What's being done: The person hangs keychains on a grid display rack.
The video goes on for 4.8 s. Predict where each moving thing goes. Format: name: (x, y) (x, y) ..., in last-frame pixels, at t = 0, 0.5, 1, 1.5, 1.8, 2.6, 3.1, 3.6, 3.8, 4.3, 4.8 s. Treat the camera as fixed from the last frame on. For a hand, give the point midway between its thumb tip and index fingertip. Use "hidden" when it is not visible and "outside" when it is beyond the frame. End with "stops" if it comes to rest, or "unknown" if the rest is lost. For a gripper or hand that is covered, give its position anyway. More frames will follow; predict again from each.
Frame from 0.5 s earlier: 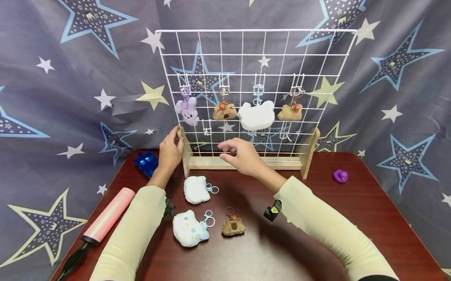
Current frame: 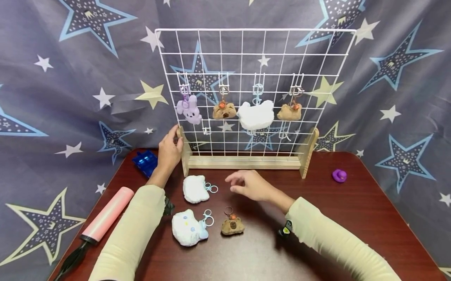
brown capybara plush keychain: (233, 226) (232, 226) (232, 225) (232, 226) (232, 226) (232, 226) (235, 220) (250, 202) (258, 191) (277, 166) (284, 157)
right hand: (223, 185) (224, 208) (223, 209) (226, 210) (228, 208) (229, 207) (237, 200) (250, 185) (257, 177) (277, 154) (284, 143)

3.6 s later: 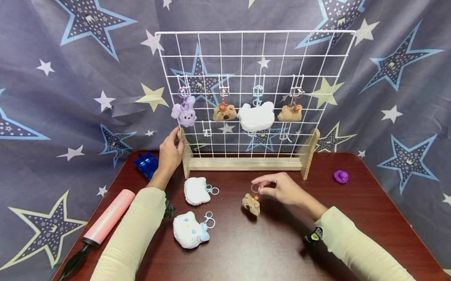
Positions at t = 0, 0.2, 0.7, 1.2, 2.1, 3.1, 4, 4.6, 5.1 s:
brown capybara plush keychain: (251, 205) (260, 193) (279, 168) (285, 158) (283, 153) stops
right hand: (251, 187) (259, 179) (278, 155) (285, 145) (285, 139) (283, 158) (234, 179) (214, 186) (211, 190)

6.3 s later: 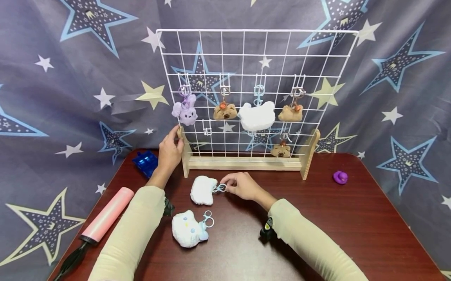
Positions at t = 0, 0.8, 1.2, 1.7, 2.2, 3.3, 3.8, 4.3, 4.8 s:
white cat plush keychain: (203, 190) (231, 187) (246, 179) (254, 167) (255, 157) (252, 152) stops
right hand: (219, 186) (234, 171) (245, 162) (252, 147) (254, 139) (255, 137) (252, 152) (230, 179) (212, 212)

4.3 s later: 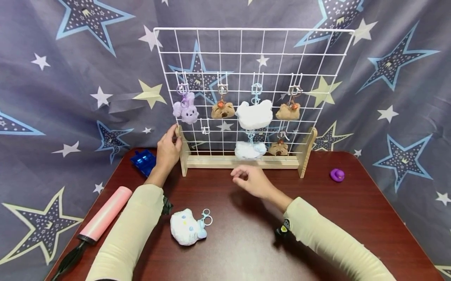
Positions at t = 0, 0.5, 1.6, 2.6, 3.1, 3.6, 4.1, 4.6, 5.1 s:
white cat plush keychain with blue bow: (187, 227) (187, 227) (187, 228) (193, 226) (204, 215) (216, 188) (213, 175) (205, 163) (203, 157)
right hand: (228, 177) (210, 210) (205, 219) (206, 208) (208, 191) (211, 174) (210, 156) (202, 141) (200, 135)

